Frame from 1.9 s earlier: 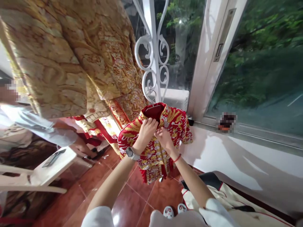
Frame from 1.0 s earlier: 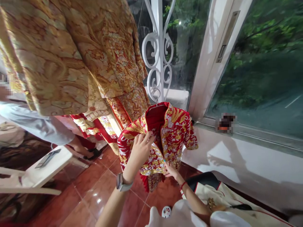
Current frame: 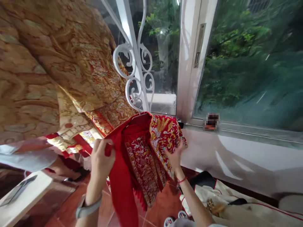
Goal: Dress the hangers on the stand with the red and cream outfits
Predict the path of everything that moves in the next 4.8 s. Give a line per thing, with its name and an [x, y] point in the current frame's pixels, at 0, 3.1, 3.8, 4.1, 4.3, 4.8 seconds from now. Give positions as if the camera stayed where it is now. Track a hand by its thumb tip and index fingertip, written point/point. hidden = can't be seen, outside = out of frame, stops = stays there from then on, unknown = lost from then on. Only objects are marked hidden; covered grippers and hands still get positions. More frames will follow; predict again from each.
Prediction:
red embroidered jacket: [159, 142] hidden outside stops
red pleated embroidered skirt: [144, 164] [144, 164] [154, 156] [151, 153] [145, 158] [141, 159]

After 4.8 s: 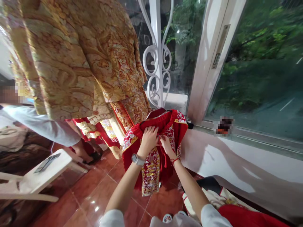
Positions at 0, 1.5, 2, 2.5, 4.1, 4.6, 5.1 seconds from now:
red pleated embroidered skirt: [154, 148] hidden [177, 193] [171, 191] [152, 159] [153, 158] [161, 153]

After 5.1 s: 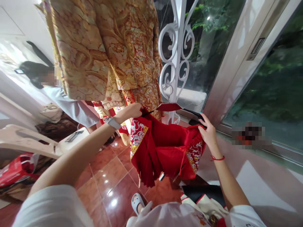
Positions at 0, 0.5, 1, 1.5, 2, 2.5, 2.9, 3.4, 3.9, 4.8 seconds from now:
red pleated embroidered skirt: [166, 150] [170, 154] [173, 149] [173, 150] [166, 149] [168, 144] [166, 146] [162, 141] [160, 148] [159, 141]
left hand: [140, 115]/[144, 115] [143, 118]/[147, 115] [143, 120]/[145, 117] [143, 122]/[145, 117] [144, 122]/[145, 117] [147, 122]/[148, 118] [146, 123]/[148, 118] [142, 107]/[144, 99] [156, 136]/[157, 122] [164, 164]/[163, 165]
right hand: [199, 128]/[200, 114] [200, 130]/[204, 115] [214, 118]/[209, 102] [215, 117]/[205, 120] [197, 109]/[191, 106] [201, 100]/[196, 104] [186, 115]/[179, 103] [190, 114]/[177, 105] [183, 124]/[179, 114] [165, 170]/[171, 169]

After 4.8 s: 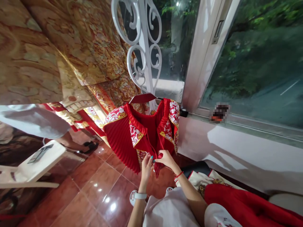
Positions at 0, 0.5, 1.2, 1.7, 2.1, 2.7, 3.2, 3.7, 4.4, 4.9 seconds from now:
left hand: [153, 156]/[152, 157] [151, 163]/[150, 164] [157, 166]/[156, 165] [150, 166]/[152, 166] [150, 165]/[148, 168] [153, 166]/[152, 170] [151, 165]/[152, 169] [151, 164]/[152, 167] [150, 165]/[152, 168] [155, 162]/[152, 166]
right hand: [155, 161]/[160, 159] [158, 166]/[158, 162] [158, 167]/[153, 155] [153, 166]/[150, 157] [158, 160]/[159, 158] [153, 167]/[154, 167] [151, 165]/[152, 166] [151, 168]/[153, 169] [154, 168]/[157, 171] [154, 162]/[155, 162]

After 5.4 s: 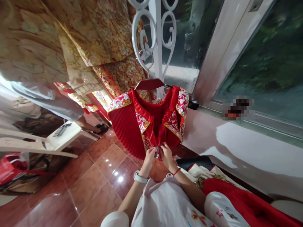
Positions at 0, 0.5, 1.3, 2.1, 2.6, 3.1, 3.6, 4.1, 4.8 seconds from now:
left hand: [159, 147]/[158, 152] [162, 150]/[160, 154] [160, 149]/[159, 155] [163, 136]/[160, 142] [158, 125]/[154, 131] [159, 124]/[154, 130] [130, 115]/[130, 115] [124, 94]/[122, 96] [143, 124]/[141, 118]

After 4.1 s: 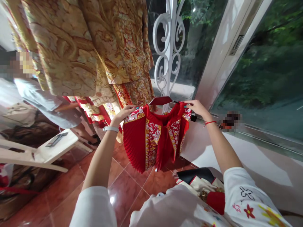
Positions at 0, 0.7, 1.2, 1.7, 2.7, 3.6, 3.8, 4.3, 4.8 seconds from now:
red pleated embroidered skirt: [155, 136] [159, 134] [159, 135] [157, 135] [159, 138] [160, 136] [160, 136] stops
left hand: [138, 107]/[135, 108] [152, 133]/[150, 127] [166, 142]/[166, 147] [173, 178]/[174, 189] [174, 151]/[172, 146] [162, 142]/[161, 151] [153, 137]/[157, 139] [167, 121]/[171, 122] [166, 123]/[170, 123]
right hand: [185, 106]/[182, 103] [183, 118]/[181, 116] [163, 135]/[164, 135] unknown

